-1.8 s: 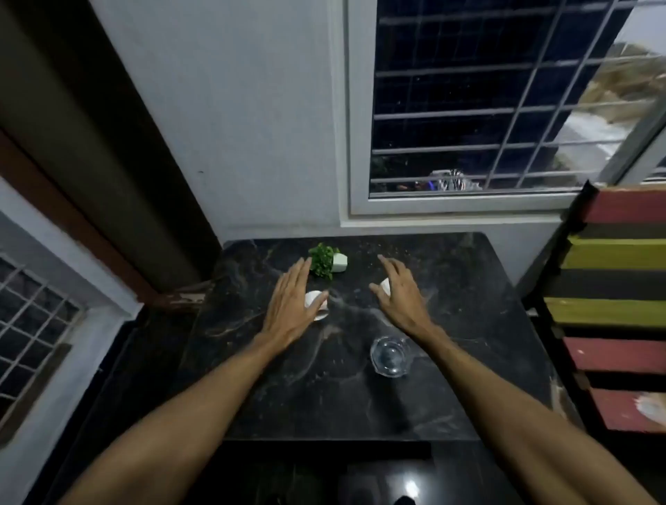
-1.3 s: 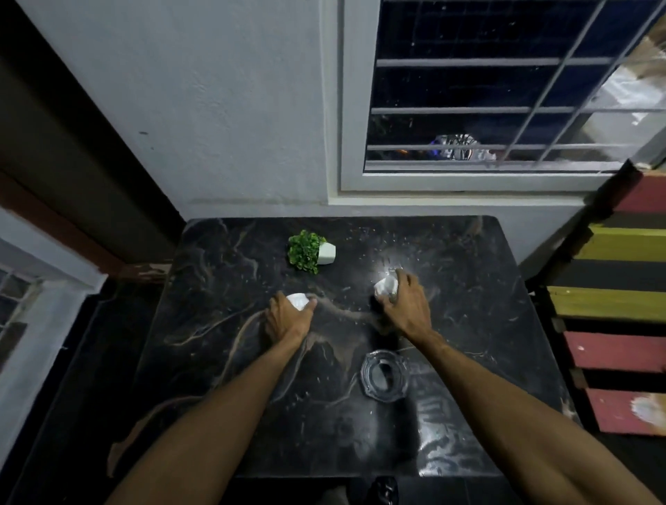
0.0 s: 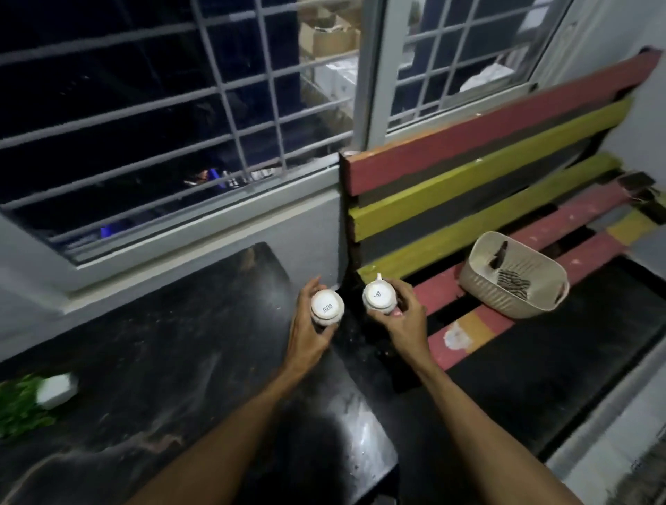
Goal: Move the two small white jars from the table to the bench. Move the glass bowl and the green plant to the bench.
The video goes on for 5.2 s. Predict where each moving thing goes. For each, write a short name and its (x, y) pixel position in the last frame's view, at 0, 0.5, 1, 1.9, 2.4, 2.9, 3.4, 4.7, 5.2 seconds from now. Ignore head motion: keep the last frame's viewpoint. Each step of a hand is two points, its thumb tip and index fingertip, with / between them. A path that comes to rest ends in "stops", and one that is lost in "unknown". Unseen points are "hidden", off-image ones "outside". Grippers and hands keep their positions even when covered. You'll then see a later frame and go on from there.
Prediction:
small white ceramic jar: (326, 306) (412, 286) (410, 302) stops
small white ceramic jar: (380, 296) (440, 282) (438, 293) stops
clear glass bowl: (178, 504) (178, 504) (178, 504) (178, 504) (178, 504) (171, 500) (158, 471) (303, 348) (482, 338)
green plant in white pot: (31, 401) (31, 401) (31, 401) (31, 401) (31, 401) (31, 401) (31, 401) (244, 319) (441, 333)
left hand: (337, 322)/(319, 279) (420, 293)/(410, 271) (417, 307)/(405, 284) (395, 323)/(384, 300) (178, 472)/(170, 443) outside (60, 445)/(61, 450) (249, 350)/(235, 326) (449, 353)/(438, 332)
right hand: (368, 313)/(382, 285) (432, 292)/(442, 276) (432, 303)/(440, 286) (422, 304)/(423, 290) (239, 430)/(239, 406) outside/(169, 486) (160, 473)/(157, 464) (322, 355)/(319, 350) (501, 347)/(502, 341)

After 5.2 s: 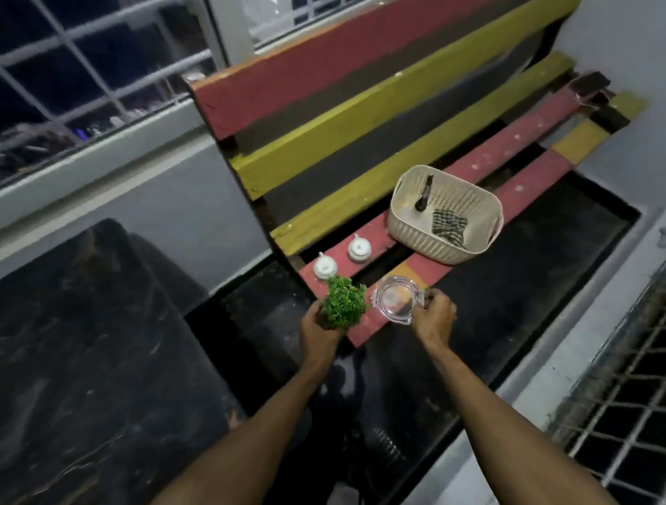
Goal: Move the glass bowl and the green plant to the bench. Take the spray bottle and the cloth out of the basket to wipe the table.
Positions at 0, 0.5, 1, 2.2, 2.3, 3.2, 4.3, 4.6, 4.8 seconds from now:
green plant in white pot: (342, 304) (359, 310) (360, 314) stops
white spray bottle with black nozzle: (418, 206) (418, 206) (418, 206) (418, 206) (418, 206) (439, 173) (75, 461) outside outside
checkered cloth: (448, 226) (448, 226) (448, 226) (448, 226) (450, 222) (439, 230) (254, 281) (114, 354) (100, 345)
left hand: (352, 327)/(338, 304) (367, 327)/(356, 307) (377, 328)/(353, 302) (439, 215)/(412, 188) (442, 217)/(415, 185) (445, 158)/(440, 164) (61, 375)/(83, 382) outside outside
right hand: (415, 309)/(417, 302) (414, 299)/(412, 292) (402, 301)/(411, 296) (466, 219)/(474, 206) (466, 216)/(471, 204) (449, 225)/(445, 217) (227, 317)/(210, 287) (34, 430)/outside (19, 408)/outside

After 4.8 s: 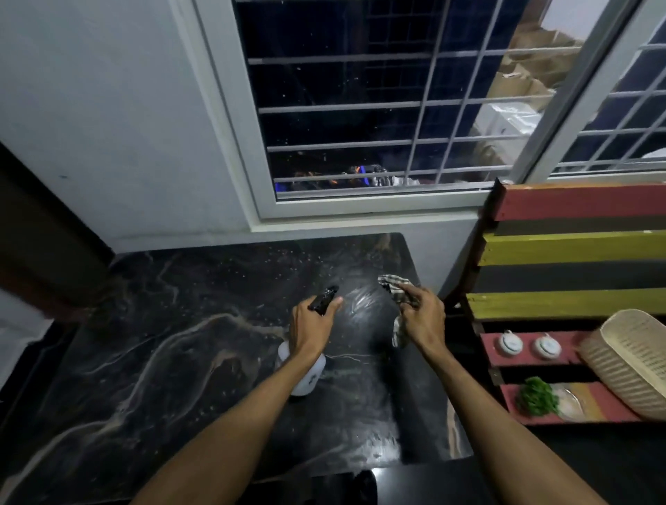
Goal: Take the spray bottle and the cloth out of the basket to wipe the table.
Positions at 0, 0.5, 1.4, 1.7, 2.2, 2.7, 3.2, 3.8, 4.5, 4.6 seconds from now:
white spray bottle with black nozzle: (306, 349) (314, 318) (206, 305) (182, 304) (257, 295) (318, 286) (300, 279) (214, 305) (76, 325) (71, 323)
checkered cloth: (396, 299) (398, 276) (267, 264) (251, 270) (375, 272) (370, 275) (381, 242) (316, 254) (182, 274) (167, 282)
left hand: (339, 296)/(329, 316) (344, 281)/(333, 292) (220, 264)/(221, 272) (200, 263)/(196, 270) (295, 265)/(274, 276) (350, 257)/(336, 268) (326, 247)/(318, 256) (237, 264)/(228, 277) (100, 275)/(95, 290) (95, 274)/(87, 290)
right hand: (403, 305)/(395, 283) (404, 272)/(399, 257) (261, 282)/(252, 259) (243, 282)/(229, 260) (361, 289)/(360, 273) (381, 278)/(371, 263) (372, 254)/(377, 238) (304, 268)/(306, 256) (158, 288)/(153, 269) (152, 286)/(141, 271)

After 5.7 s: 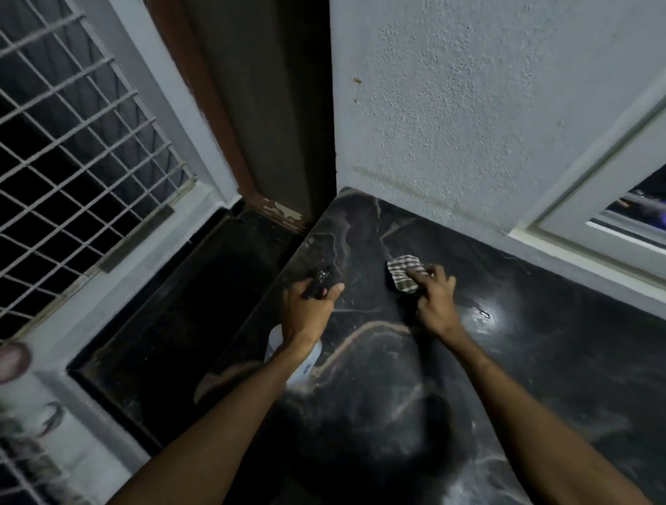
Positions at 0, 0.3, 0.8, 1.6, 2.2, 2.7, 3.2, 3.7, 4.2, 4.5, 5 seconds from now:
white spray bottle with black nozzle: (299, 336) (322, 397) (263, 414) (225, 424) outside outside outside outside outside outside (355, 458)
checkered cloth: (406, 273) (444, 293) (360, 281) (307, 313) (362, 354) (273, 359) (210, 403) (341, 340) (596, 414) (631, 409) (493, 344)
left hand: (341, 283)/(333, 296) (365, 333)/(355, 344) (302, 341)/(291, 366) (263, 359)/(252, 384) (302, 450)/(296, 480) (237, 449)/(233, 484) (188, 441)/(184, 472) (261, 430)/(250, 466) (507, 449)/(495, 473) (534, 451)/(526, 488) (404, 397)/(387, 423)
right hand: (426, 303)/(410, 275) (465, 320)/(447, 295) (366, 316)/(359, 287) (327, 339)/(310, 313) (381, 394)/(360, 355) (304, 386)/(279, 354) (250, 416)/(209, 398) (351, 385)/(340, 346) (619, 469)/(592, 417) (638, 457)/(624, 416) (480, 385)/(485, 347)

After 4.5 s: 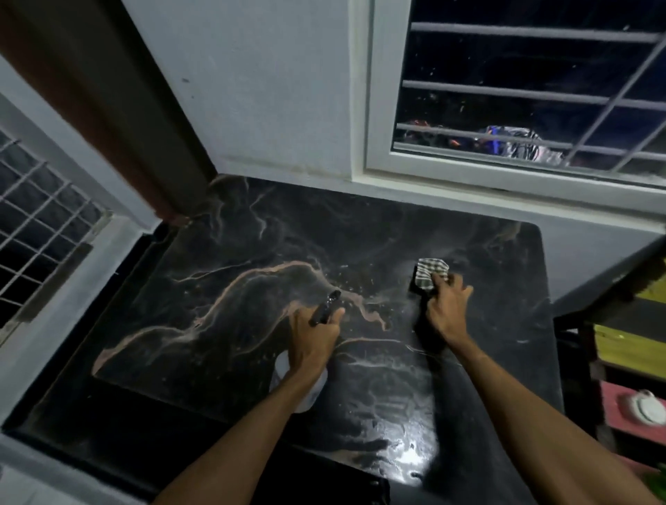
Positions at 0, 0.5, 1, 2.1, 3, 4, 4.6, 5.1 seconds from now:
white spray bottle with black nozzle: (304, 361) (205, 352) (146, 358) (135, 476) (202, 487) (315, 476) (239, 467) outside
checkered cloth: (431, 274) (331, 256) (211, 307) (272, 350) (348, 407) (455, 377) (346, 388) (509, 474)
left hand: (342, 310)/(329, 332) (242, 299)/(228, 321) (187, 308)/(170, 322) (185, 407)/(164, 435) (251, 429)/(230, 454) (368, 429)/(343, 453) (288, 413)/(267, 437) (377, 464)/(353, 488)
right hand: (438, 305)/(431, 282) (326, 289)/(330, 262) (223, 344)/(204, 319) (262, 395)/(268, 351) (345, 465)/(345, 404) (450, 416)/(450, 373) (359, 432)/(349, 386) outside/(500, 475)

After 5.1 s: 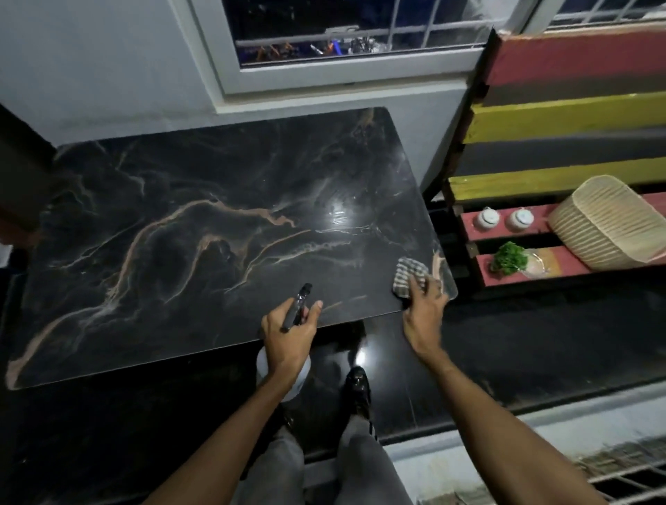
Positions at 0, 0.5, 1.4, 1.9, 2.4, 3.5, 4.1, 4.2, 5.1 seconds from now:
white spray bottle with black nozzle: (287, 351) (353, 324) (219, 267) (167, 237) (241, 202) (276, 154) (305, 173) (313, 188) (128, 306)
checkered cloth: (411, 277) (439, 250) (294, 191) (229, 176) (286, 177) (288, 122) (381, 140) (370, 169) (226, 213)
left hand: (318, 303)/(306, 325) (386, 280)/(372, 301) (237, 220)/(232, 236) (184, 195)/(181, 207) (264, 164)/(257, 177) (287, 116)/(284, 129) (322, 135)/(315, 150) (330, 147)/(325, 163) (147, 249)/(139, 269)
right hand: (414, 316)/(406, 281) (442, 283)/(436, 255) (302, 218)/(290, 193) (244, 197)/(228, 177) (313, 191)/(290, 172) (301, 141)/(288, 129) (396, 165)/(381, 142) (395, 188)/(373, 168) (235, 245)/(223, 218)

